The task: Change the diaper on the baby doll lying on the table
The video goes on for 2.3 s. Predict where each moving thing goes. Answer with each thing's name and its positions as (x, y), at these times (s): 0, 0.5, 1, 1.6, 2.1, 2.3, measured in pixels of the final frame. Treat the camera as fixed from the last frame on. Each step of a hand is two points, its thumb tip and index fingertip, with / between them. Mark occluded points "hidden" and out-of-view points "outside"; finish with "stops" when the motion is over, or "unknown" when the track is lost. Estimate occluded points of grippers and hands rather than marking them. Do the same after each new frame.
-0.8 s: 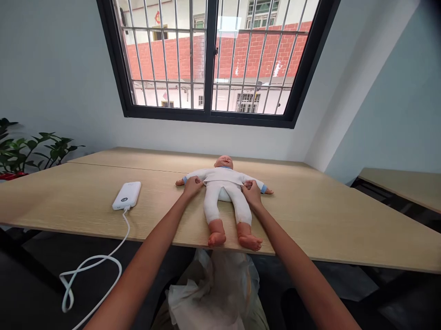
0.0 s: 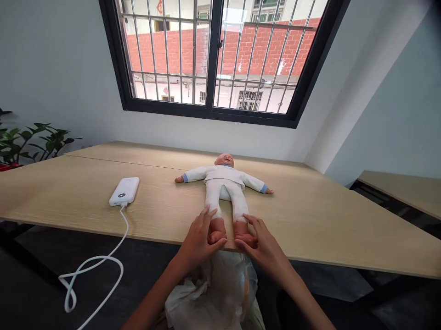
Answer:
white disposable diaper: (217, 291) (217, 291) (220, 297) (228, 311) (228, 312) (231, 313)
left hand: (224, 238)/(218, 211) (219, 237)/(217, 216) (204, 316)/(215, 317) outside outside outside
right hand: (239, 238)/(241, 217) (238, 235)/(241, 214) (241, 291)/(245, 320) (253, 280)/(245, 263) (236, 303)/(245, 307) (260, 281)/(262, 289)

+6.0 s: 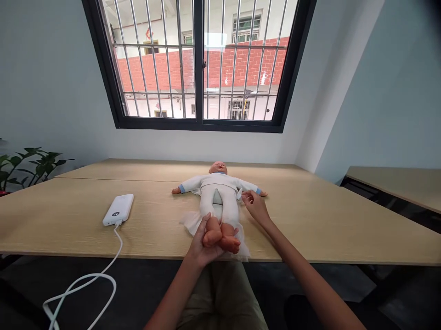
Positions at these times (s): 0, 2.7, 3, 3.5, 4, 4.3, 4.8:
white disposable diaper: (218, 223) (219, 196) stops
left hand: (212, 214)/(227, 220) (215, 179)/(211, 180) (235, 211)/(243, 194) (233, 193)/(233, 187) (231, 194)/(233, 187) (232, 207)/(241, 198) (234, 209)/(242, 199)

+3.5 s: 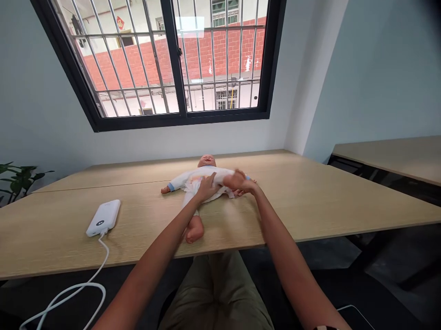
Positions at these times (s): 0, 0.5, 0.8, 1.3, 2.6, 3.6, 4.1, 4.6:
left hand: (222, 185)/(222, 179) (220, 186)/(222, 179) (223, 199)/(231, 189) (225, 201)/(232, 190) (195, 177)/(199, 177) (200, 185)/(195, 176) unknown
right hand: (226, 183)/(233, 188) (233, 182)/(234, 177) (232, 172)/(233, 167) (216, 174)/(216, 170) (214, 179)/(212, 172) (218, 172)/(218, 171) (218, 176)/(217, 174) (215, 173)/(214, 171)

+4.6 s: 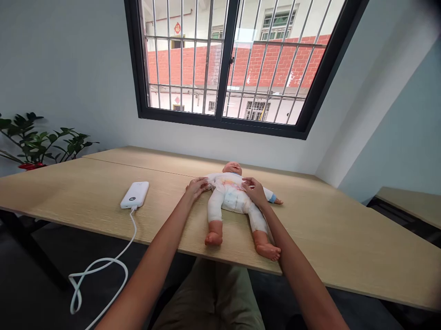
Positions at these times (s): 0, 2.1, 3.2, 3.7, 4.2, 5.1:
baby doll in white outfit: (229, 188) (229, 188) (229, 188) (234, 190) (235, 189) (232, 261)
white disposable diaper: (232, 196) (232, 199) (235, 200) (234, 199) (235, 199) (233, 285)
left hand: (210, 181)/(207, 179) (221, 190)/(227, 188) (228, 189)/(231, 189) (226, 183)/(227, 188) unknown
right hand: (243, 183)/(241, 181) (235, 185)/(238, 180) (253, 185)/(253, 189) unknown

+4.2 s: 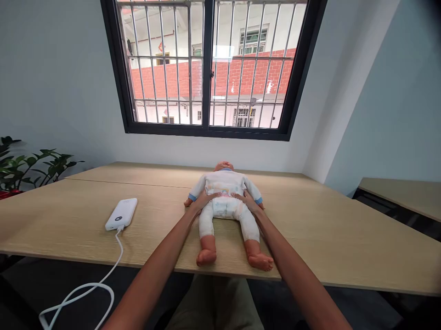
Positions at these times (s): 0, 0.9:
baby doll in white outfit: (225, 195) (224, 272)
white disposable diaper: (225, 205) (224, 298)
right hand: (232, 194)/(234, 185) (254, 224)/(254, 212)

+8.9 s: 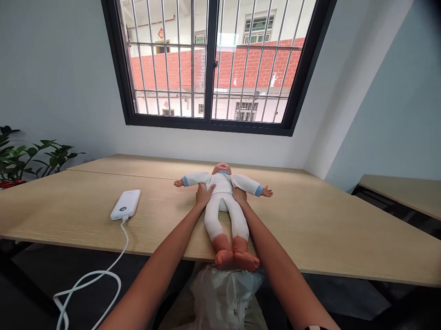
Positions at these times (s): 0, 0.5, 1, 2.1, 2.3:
left hand: (213, 185)/(206, 184) (213, 185)/(206, 189) (213, 185)/(208, 192) (219, 228)/(218, 212) (219, 227)/(220, 211)

